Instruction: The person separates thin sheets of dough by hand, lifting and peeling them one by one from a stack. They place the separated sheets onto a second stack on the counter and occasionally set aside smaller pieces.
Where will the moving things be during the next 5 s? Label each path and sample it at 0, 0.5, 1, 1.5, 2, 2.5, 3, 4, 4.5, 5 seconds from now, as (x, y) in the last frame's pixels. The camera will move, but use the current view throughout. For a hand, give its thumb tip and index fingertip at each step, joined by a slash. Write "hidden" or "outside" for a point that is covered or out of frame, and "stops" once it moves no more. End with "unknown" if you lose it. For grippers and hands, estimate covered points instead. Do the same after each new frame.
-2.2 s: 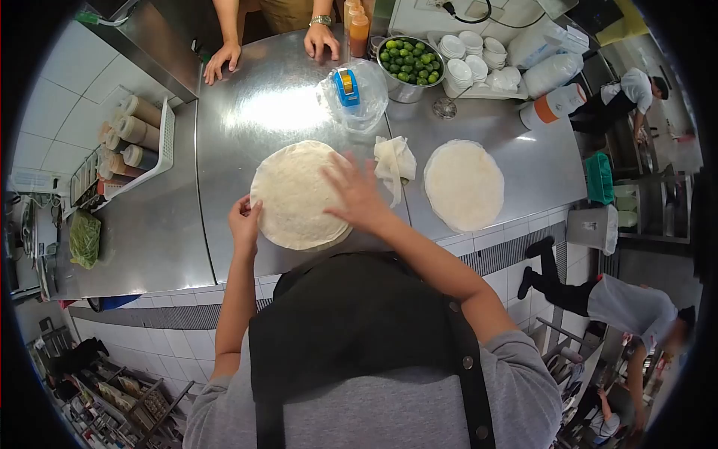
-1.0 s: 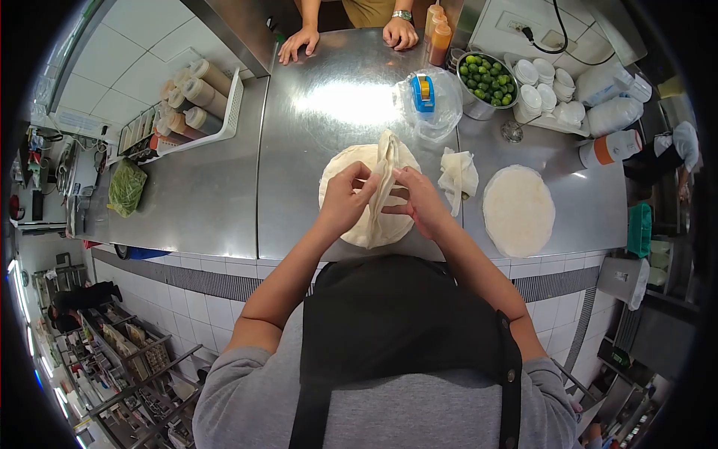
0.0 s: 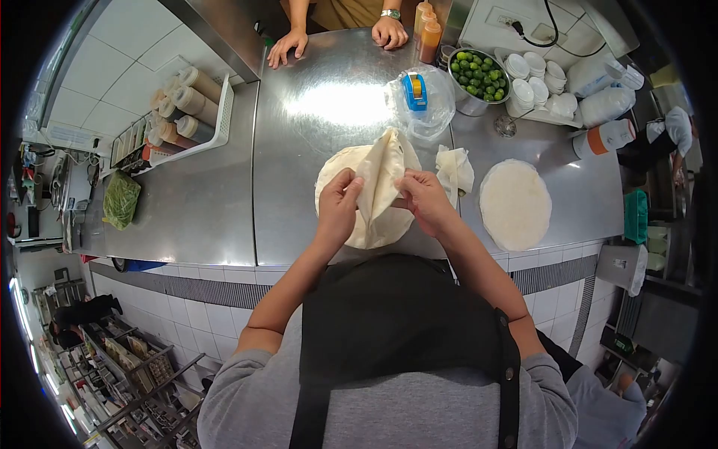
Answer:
bunch of thin dough sheets: (387, 177) (394, 176) (436, 207) (419, 196) (399, 202) (404, 205) (417, 201) (456, 223) (467, 209) (370, 224)
layered round dough sheets: (371, 180) (351, 175) (356, 187) (360, 177) (360, 177) (360, 177) hidden hidden hidden hidden
thin round dough sheet: hidden hidden hidden hidden hidden hidden (374, 163) (364, 194) (368, 185) (368, 185)
left hand: (360, 179)/(360, 192) (322, 177)/(332, 174) (309, 183)/(325, 176) (369, 184)/(369, 198) (402, 188)/(403, 175) (444, 174)/(444, 161) (368, 132)/(353, 138) (402, 196)/(404, 170) (391, 207)/(396, 196) (352, 186)/(356, 194)
right hand: (396, 178)/(401, 192) (419, 194)/(422, 206) (483, 218)/(474, 214) (408, 221)/(410, 227) (439, 201)/(440, 197) (440, 205)/(437, 202) (454, 196)/(448, 190) (489, 233)/(493, 229) (476, 233)/(472, 228) (372, 224)/(367, 205)

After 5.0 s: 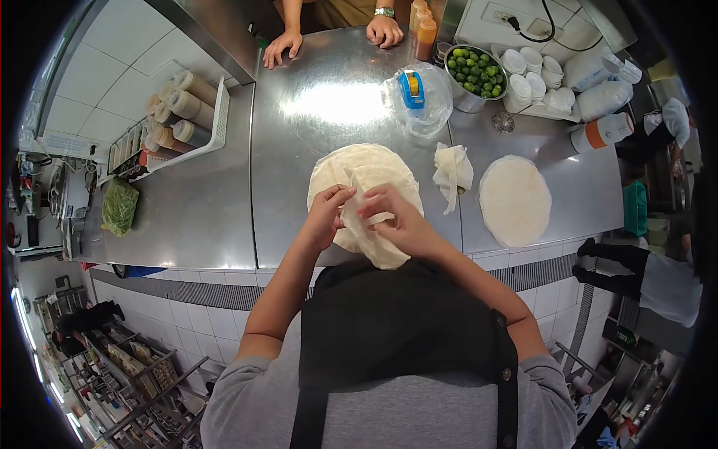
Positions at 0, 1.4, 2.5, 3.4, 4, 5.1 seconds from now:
bunch of thin dough sheets: (370, 224) (401, 215) (394, 217) (376, 214) (385, 196) (380, 204)
left hand: (352, 186)/(355, 195) (401, 211)/(393, 216) (378, 199)/(373, 205) (355, 188)/(351, 193) (350, 181)/(350, 173) (386, 180)/(377, 156)
right hand: (373, 225)/(367, 206) (405, 195)/(401, 208) (406, 214)/(410, 217) (373, 196)/(379, 198) (420, 186)/(426, 185) (401, 197)/(398, 194)

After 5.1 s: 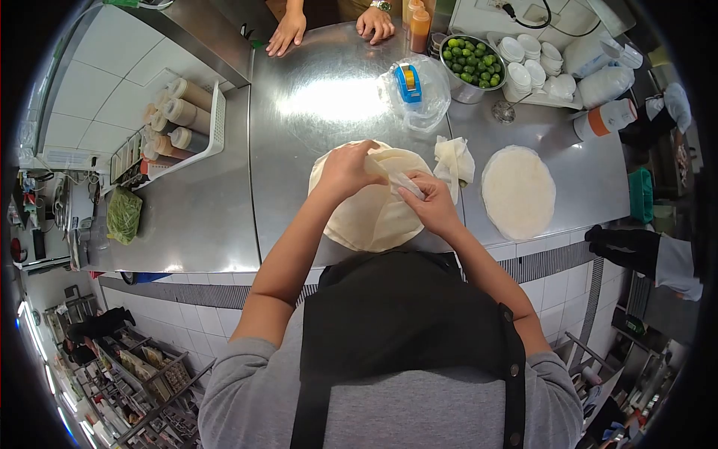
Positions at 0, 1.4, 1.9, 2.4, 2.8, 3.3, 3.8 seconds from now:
bunch of thin dough sheets: (379, 202) (360, 146) (315, 135) (274, 125) (288, 135) (293, 135) (311, 139)
thin round dough sheet: hidden (437, 179) (427, 160) (483, 179) (565, 206) (521, 191) (519, 190)
left hand: (384, 177)/(374, 153) (306, 112)/(322, 132) (238, 90)/(267, 95) (203, 99)/(224, 91) (235, 106)/(254, 105) (249, 107)/(268, 109) (261, 110)/(277, 111)
right hand: (400, 194)/(397, 191) (454, 182)/(457, 189) (458, 181)/(457, 189) (531, 182)/(523, 179) (583, 189)/(571, 182) (554, 206)/(547, 202) (535, 209)/(556, 188)

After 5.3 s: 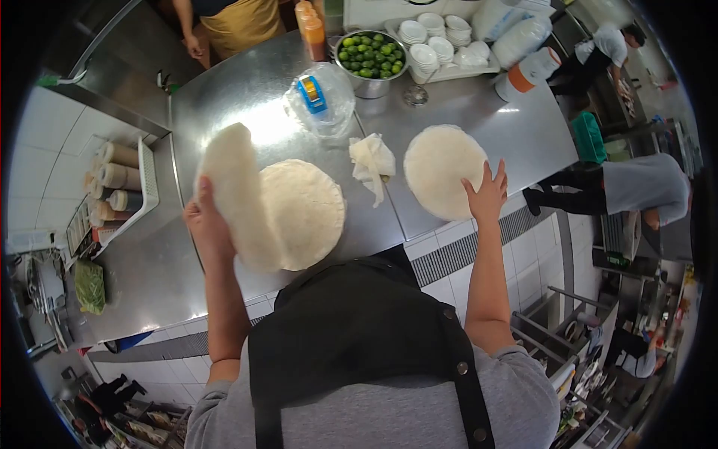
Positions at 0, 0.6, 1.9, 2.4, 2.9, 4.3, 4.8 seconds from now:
bunch of thin dough sheets: (238, 196) (285, 209) (298, 209) (300, 206) (296, 209) (261, 202) (262, 205)
left hand: (203, 178)/(222, 178) (269, 193)/(285, 201) (293, 214)/(303, 197) (290, 207)/(301, 188) (299, 201)/(279, 188) (240, 201)/(241, 185) (238, 205)/(239, 192)
right hand: (461, 185)/(485, 161) (365, 174)/(375, 141) (291, 196)/(297, 197) (292, 191)/(293, 187) (293, 204)/(290, 196) (297, 190)/(315, 197) (300, 161)/(295, 168)

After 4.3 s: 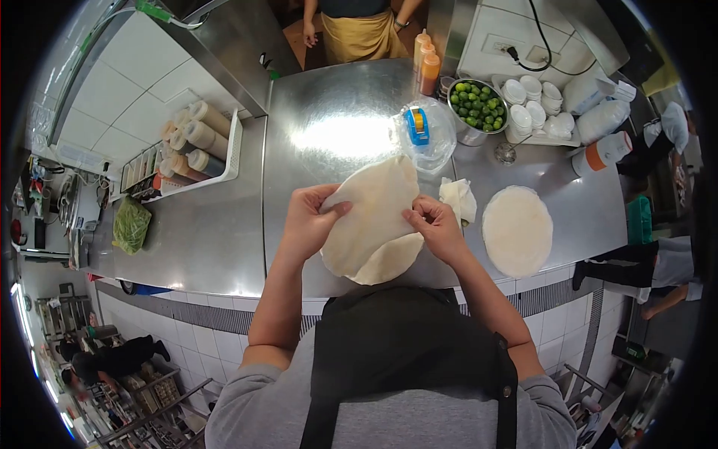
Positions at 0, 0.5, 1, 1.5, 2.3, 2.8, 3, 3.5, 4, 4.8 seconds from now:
bunch of thin dough sheets: (370, 213) (372, 216) (371, 235) (391, 211) (375, 226) (382, 223) (368, 220) (352, 194) (341, 176) (362, 207)
thin round dough sheet: hidden hidden hidden hidden hidden hidden hidden (430, 217) (464, 214) (551, 214)
left hand: (354, 206)/(358, 192) (349, 209)/(352, 197) (367, 213)/(371, 193) (382, 221)/(388, 205) (366, 206)/(368, 201) (384, 217)/(385, 208) (354, 209)/(356, 203) (318, 185)/(323, 183) (292, 172)/(297, 170) (340, 188)/(342, 187)
right hand: (404, 213)/(418, 224) (418, 189)/(410, 193) (414, 215)/(404, 220) (416, 206)/(432, 201) (422, 210)/(415, 211) (405, 211)/(417, 186) (401, 207)/(411, 214) (449, 208)/(468, 231) (507, 211)/(507, 229) (599, 200)/(590, 207)

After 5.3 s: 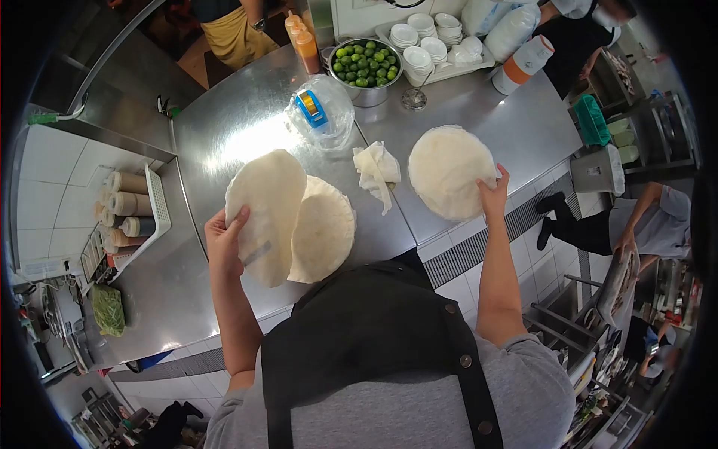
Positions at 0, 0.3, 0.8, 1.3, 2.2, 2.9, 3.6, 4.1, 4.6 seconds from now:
bunch of thin dough sheets: (267, 216) (271, 216) (272, 221) (285, 223) (302, 222) (303, 221) (291, 239) (288, 250) (278, 232)
thin round dough sheet: (453, 171) (452, 171) (449, 173) (434, 177) stops
left hand: (248, 208)/(251, 204) (255, 207)/(258, 202) (256, 212)/(258, 205) (265, 212)/(275, 208) (294, 219)/(301, 216) (283, 220)/(290, 222) (263, 237)/(274, 229) (297, 229)/(279, 209) (275, 215)/(276, 209)
right hand: (480, 180)/(491, 171) (481, 195)/(491, 170) (458, 180)/(476, 154) (345, 210)/(344, 176) (302, 229)/(305, 218) (318, 209)/(331, 209) (294, 205)/(297, 209) (299, 230)/(303, 231) (300, 195)/(298, 175)

